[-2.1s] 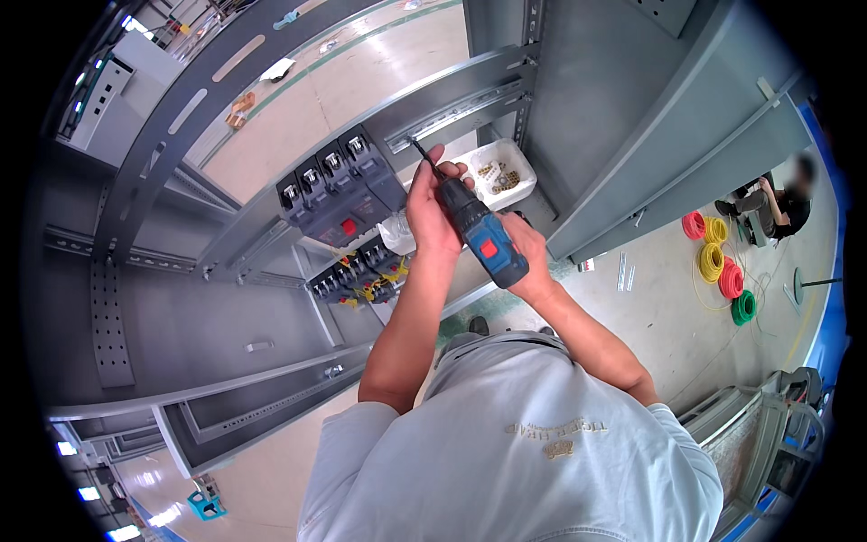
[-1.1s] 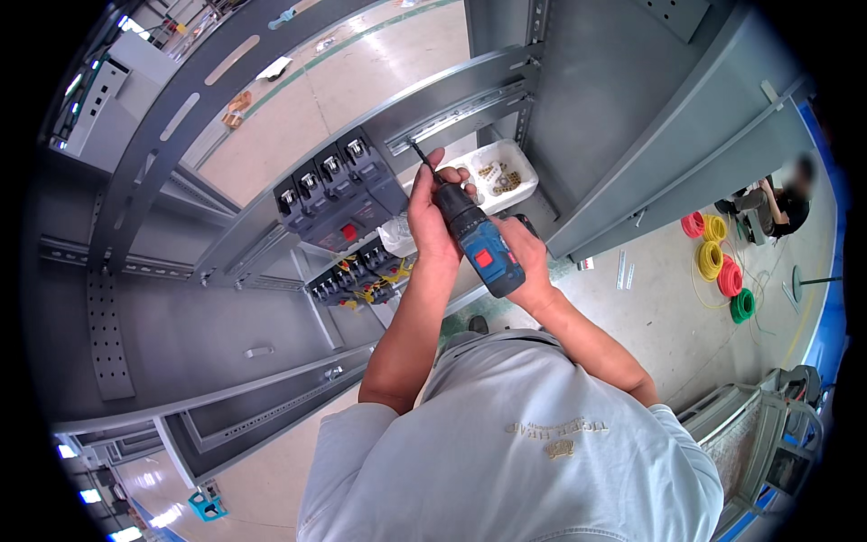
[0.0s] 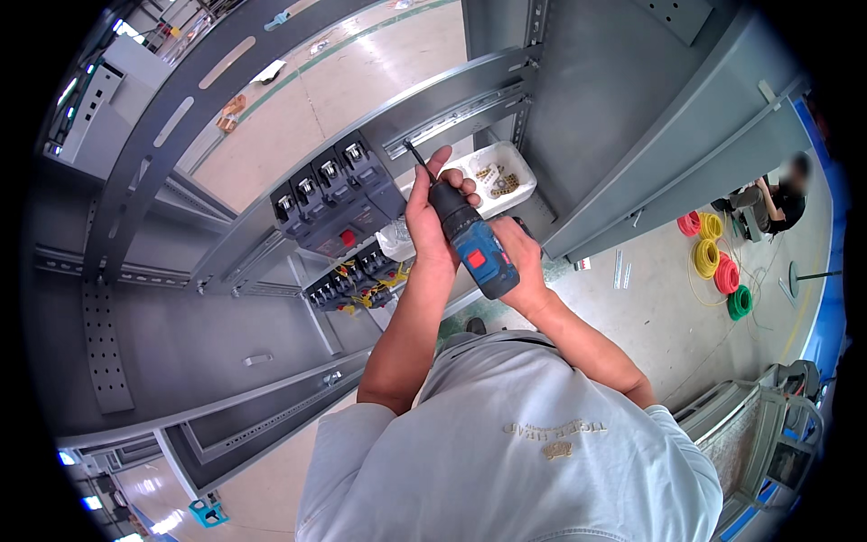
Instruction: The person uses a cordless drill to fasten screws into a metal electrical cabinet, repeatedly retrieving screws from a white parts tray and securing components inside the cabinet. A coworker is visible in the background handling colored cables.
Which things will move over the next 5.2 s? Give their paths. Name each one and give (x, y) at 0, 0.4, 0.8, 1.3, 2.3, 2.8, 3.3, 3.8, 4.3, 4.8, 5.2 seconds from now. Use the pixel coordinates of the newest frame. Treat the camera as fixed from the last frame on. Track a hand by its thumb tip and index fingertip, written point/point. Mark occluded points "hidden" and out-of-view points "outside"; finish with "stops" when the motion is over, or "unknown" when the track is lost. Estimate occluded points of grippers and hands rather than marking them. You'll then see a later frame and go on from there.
blue cordless drill: (474, 241) (472, 243) (491, 249) (524, 218) (519, 211) (520, 213) (519, 210) (523, 213) (556, 194) (553, 188) (554, 187)
left hand: (414, 166)/(447, 150) (417, 172)/(452, 157) (440, 179)/(473, 176) (478, 153)/(506, 154) (469, 148)/(499, 148) (472, 149)/(502, 148) (469, 146)/(501, 147) (472, 148)/(506, 149) (514, 133)/(540, 139) stops
right hand: (479, 250)/(483, 233) (479, 252)/(479, 218) (499, 256)/(500, 223) (512, 235)/(521, 220) (509, 229)/(517, 213) (511, 229)/(521, 213) (512, 229)/(523, 211) (516, 231)/(525, 214) (537, 212)/(547, 198) (536, 208)/(547, 195) (539, 203)/(549, 190)

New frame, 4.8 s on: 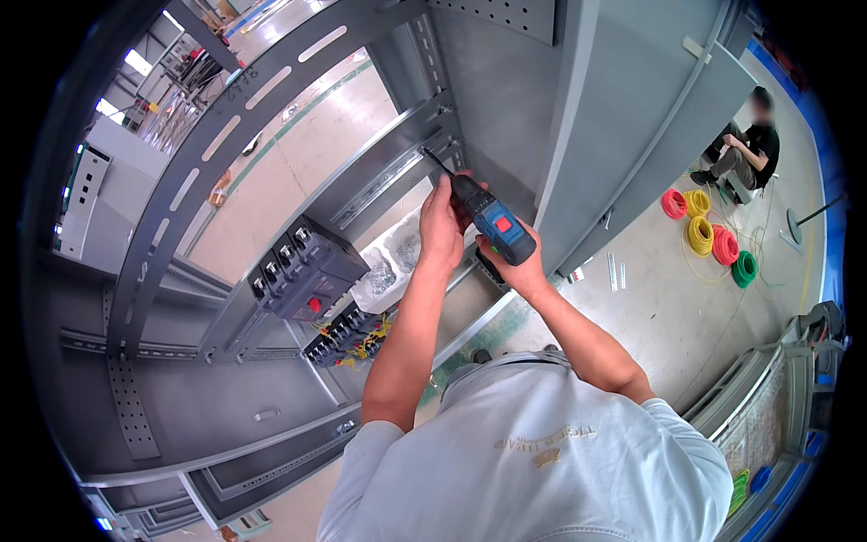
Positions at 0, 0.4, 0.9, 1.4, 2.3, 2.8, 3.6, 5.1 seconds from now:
blue cordless drill: (493, 221) (495, 219) (495, 214) (517, 244) (634, 349) (672, 349) (730, 342) (741, 231)
white parts tray: (406, 247) (406, 247) (406, 247) (406, 247) (433, 279) (623, 289) (721, 138) (687, 69)
left hand: (442, 176)/(469, 172) (441, 176)/(469, 173) (439, 178)/(465, 176) (410, 273)/(428, 286) (399, 288)/(411, 286) (561, 309)/(564, 312) (689, 157)/(686, 169) (664, 222)/(656, 230)
right hand: (482, 243)/(489, 229) (484, 238)/(491, 223) (484, 236)/(491, 221) (504, 260)/(514, 249) (624, 360)/(632, 357) (663, 354)/(667, 355) (722, 339)/(724, 343) (737, 236)/(737, 237)

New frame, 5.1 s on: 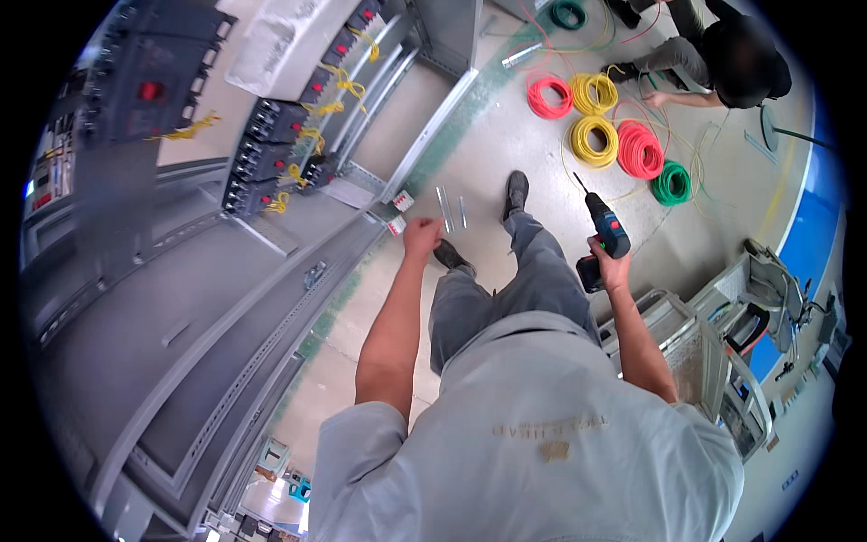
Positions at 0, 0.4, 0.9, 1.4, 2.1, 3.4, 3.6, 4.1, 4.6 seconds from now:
blue cordless drill: (607, 230) (550, 244) (550, 229) (549, 228) (548, 242) (605, 198) (593, 198) (559, 206) (535, 112)
long metal DIN rail: (444, 209) (444, 209) (440, 202) (454, 203) (479, 250) hidden hidden (437, 226) (469, 163)
short metal DIN rail: (462, 213) (462, 213) (462, 213) (462, 208) (489, 271) hidden hidden hidden hidden
left hand: (444, 218)/(436, 223) (449, 249)/(430, 249) (462, 212)/(437, 211) (464, 217)/(454, 217) (484, 262)/(474, 258) unknown
right hand: (592, 241)/(596, 239) (537, 253)/(539, 247) (537, 239)/(539, 234) (536, 238)/(538, 232) (537, 249)/(540, 248) (589, 209)/(594, 204) (576, 210)/(582, 203) (531, 232)/(529, 204) (514, 140)/(502, 124)

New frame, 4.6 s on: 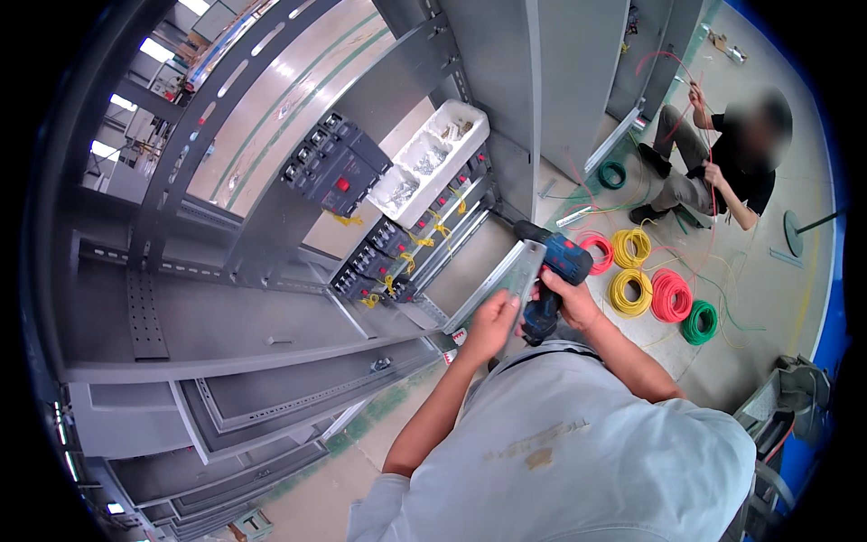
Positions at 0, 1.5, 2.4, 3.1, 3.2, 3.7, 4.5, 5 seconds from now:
blue cordless drill: (557, 257) (483, 148) (501, 150) (542, 196) (543, 197) (543, 211) (557, 214) (564, 220)
long metal DIN rail: (516, 289) (428, 226) (432, 215) (442, 226) (440, 225) (434, 238) (432, 242) (441, 243)
left hand: (514, 298)/(518, 308) (447, 214)/(449, 217) (429, 191)/(437, 189) (445, 205)/(447, 196) (446, 206)/(447, 197) (442, 219)/(446, 212) (451, 238)/(456, 232) (463, 252)/(464, 250)
right hand: (543, 274)/(538, 265) (476, 166)/(480, 164) (496, 171)/(493, 167) (539, 223)/(530, 218) (539, 223)/(530, 218) (544, 240)/(536, 230) (558, 245)/(547, 233) (571, 250)/(565, 239)

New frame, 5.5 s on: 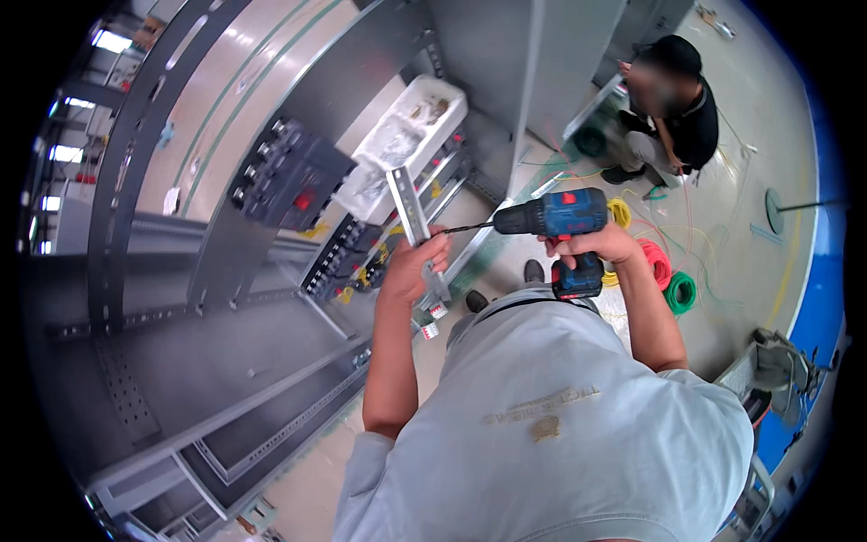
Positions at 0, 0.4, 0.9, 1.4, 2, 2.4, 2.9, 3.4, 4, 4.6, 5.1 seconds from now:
blue cordless drill: (561, 217) (563, 222) (564, 228) (562, 230) (557, 232) (564, 233) (570, 218) (580, 199) (595, 190) (622, 179) (597, 161)
long metal DIN rail: (417, 234) (424, 253) (423, 252) (421, 251) (423, 246) (425, 247) (426, 232) (461, 255) (454, 254) (377, 94) (363, 78)
left hand: (440, 240)/(442, 231) (438, 244)/(440, 238) (437, 247)/(440, 242) (440, 252)/(441, 249) (440, 249)/(443, 256) (445, 248)/(448, 259) (417, 211)/(452, 230) (453, 234)/(471, 251) (455, 253)/(450, 273) (385, 85)/(398, 90) (368, 66)/(383, 71)
right hand: (562, 252)/(550, 236) (566, 258)/(555, 243) (568, 263)/(563, 254) (567, 267)/(557, 255) (566, 266)/(559, 256) (568, 265)/(565, 257) (571, 249)/(554, 235) (579, 228)/(557, 216) (596, 219)/(573, 204) (630, 210)/(601, 190) (598, 192)/(572, 175)

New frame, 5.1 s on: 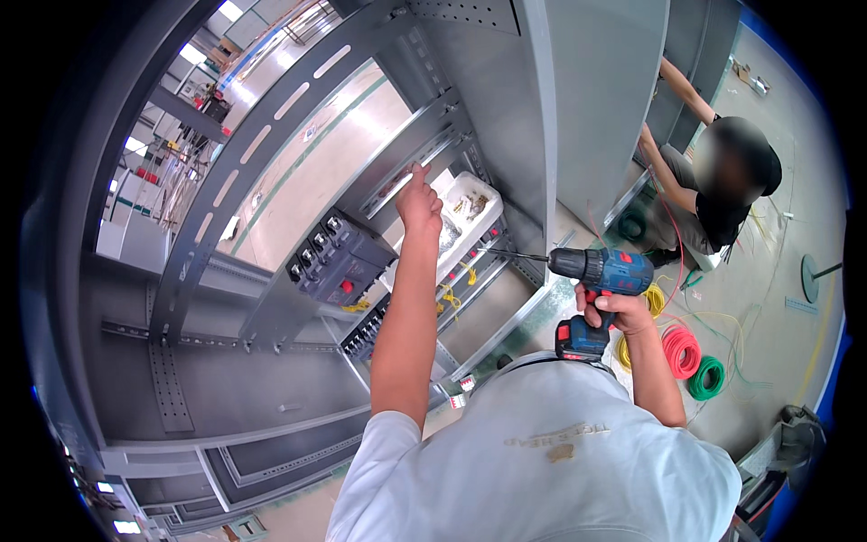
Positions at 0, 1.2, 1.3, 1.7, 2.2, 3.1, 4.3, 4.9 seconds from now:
blue cordless drill: (606, 272) (556, 230) (551, 227) (539, 214) (531, 199) (526, 194) (523, 190) (520, 188)

